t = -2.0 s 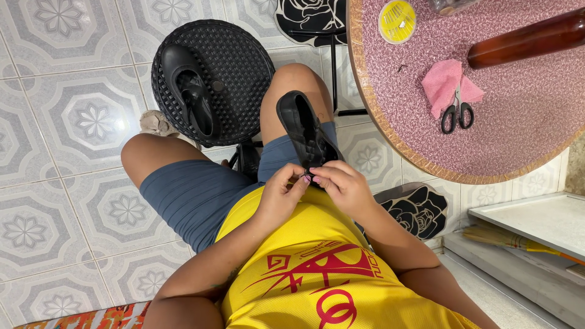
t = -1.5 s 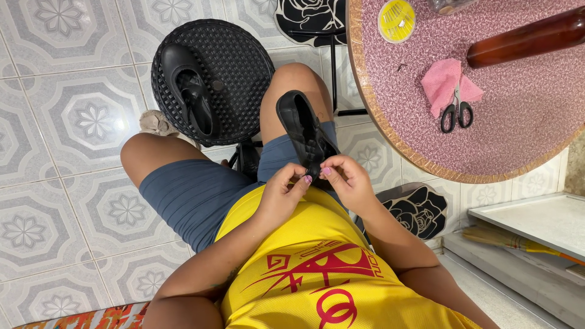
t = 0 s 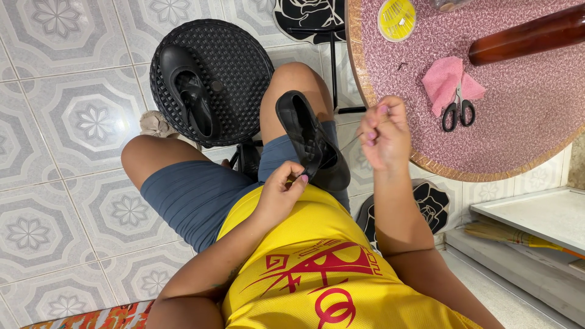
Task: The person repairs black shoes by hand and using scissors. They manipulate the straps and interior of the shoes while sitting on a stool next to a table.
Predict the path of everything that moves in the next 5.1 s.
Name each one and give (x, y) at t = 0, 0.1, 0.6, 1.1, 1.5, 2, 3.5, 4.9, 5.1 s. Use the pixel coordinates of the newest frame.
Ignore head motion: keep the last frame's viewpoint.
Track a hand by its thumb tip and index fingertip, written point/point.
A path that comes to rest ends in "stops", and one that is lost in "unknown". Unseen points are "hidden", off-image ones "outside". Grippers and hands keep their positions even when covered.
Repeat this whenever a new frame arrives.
sewing needle with black thread: (362, 133) (349, 140) (331, 168) (317, 183) (317, 184) (317, 184) (321, 181) stops
right hand: (381, 106)/(383, 107) (352, 122)/(358, 118) (337, 165)/(335, 161) (324, 189)/(318, 186) (325, 189)/(318, 187) (326, 187)/(319, 186) (328, 185)/(326, 182) (327, 187)/(324, 183) (327, 182)/(324, 178)

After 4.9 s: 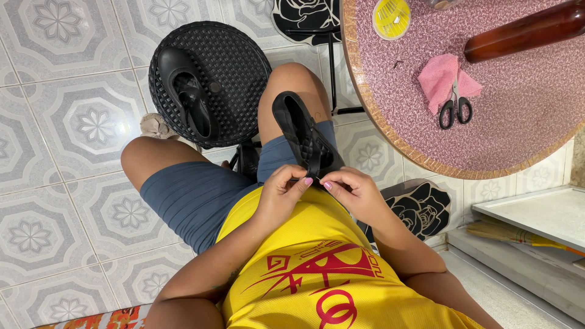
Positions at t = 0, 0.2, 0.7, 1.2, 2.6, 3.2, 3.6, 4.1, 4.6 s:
sewing needle with black thread: (320, 180) (320, 179) (321, 180) (320, 180) (314, 171) (313, 178) (326, 143) (328, 159) (322, 172)
right hand: (327, 187)/(324, 183) (327, 182)/(324, 178) (329, 185)/(328, 181) (328, 185)/(325, 182) (321, 178)/(326, 174) (315, 174)/(311, 167) (335, 127)/(333, 127) (342, 143)/(338, 144) (333, 163)/(327, 166)

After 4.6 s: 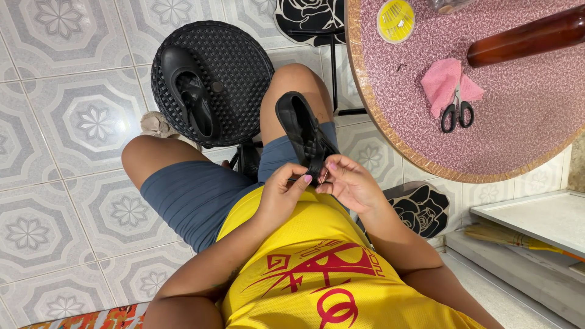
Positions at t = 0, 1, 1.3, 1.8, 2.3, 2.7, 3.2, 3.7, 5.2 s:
black strap shoe: (309, 138) (309, 138) (311, 141) (311, 142) (313, 142) (317, 144) (319, 146) (322, 142) (314, 138)
black-handled scissors: (457, 106) (457, 106) (457, 106) (457, 106) (457, 106) (457, 106) (463, 98) (474, 120) (352, 169)
sewing needle with black thread: (324, 173) (324, 179) (339, 159) (340, 162) (349, 152) (334, 155) hidden hidden hidden
left hand: (309, 178)/(307, 176) (308, 176)/(305, 174) (309, 178)/(307, 175) (309, 174)/(309, 173) (309, 176)/(308, 176) (318, 184)/(323, 174) (311, 175)/(312, 175) (314, 170)/(313, 171) (311, 169)/(313, 169)
right hand: (334, 163)/(329, 166) (333, 182)/(329, 180) (349, 157)/(345, 156) (350, 154)/(346, 152) (361, 147)/(358, 144) (346, 142)/(342, 139) (437, 113)/(445, 98) (462, 128)/(481, 107) (361, 180)/(340, 171)

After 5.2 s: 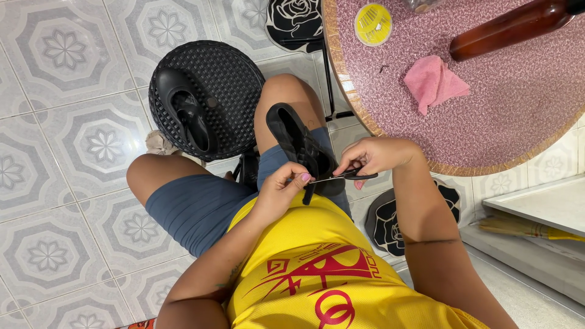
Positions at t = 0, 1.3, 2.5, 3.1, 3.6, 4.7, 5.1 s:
black strap shoe: (303, 148) (304, 149) (291, 190) (291, 190) (290, 167) (300, 157) (295, 160)
black-handled scissors: (343, 175) (348, 172) (441, 119) stops
sewing needle with black thread: hidden hidden (314, 157) (339, 121) (366, 109) stops
left hand: (307, 177)/(309, 177) (304, 175)/(307, 176) (312, 154)/(311, 149) (317, 110)/(316, 105) (246, 111)/(253, 104) (293, 151)/(282, 136) (278, 158)/(273, 148)
right hand: (357, 183)/(335, 176) (361, 177)/(342, 169) (300, 158)/(301, 124) (359, 126)/(361, 123) (308, 185)/(310, 168) (308, 171)/(309, 151) (320, 169)/(308, 165)

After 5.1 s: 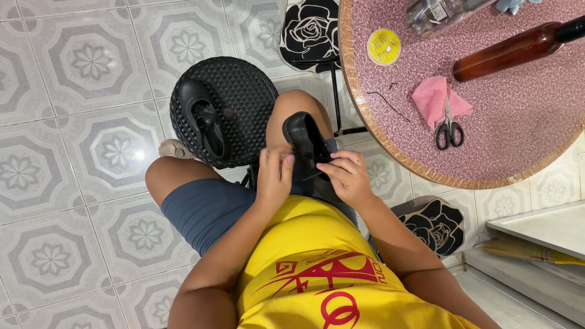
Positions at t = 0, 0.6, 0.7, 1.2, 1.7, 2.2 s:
left hand: (291, 157)/(287, 148) (309, 185)/(312, 173) (309, 185)/(312, 171) (302, 159)/(300, 160) (301, 150)/(300, 152) (304, 140)/(297, 145)
right hand: (331, 171)/(320, 166) (327, 169)/(326, 164) (327, 170)/(325, 164) (316, 159)/(323, 156) (316, 153)/(323, 152) (314, 148)/(317, 142)

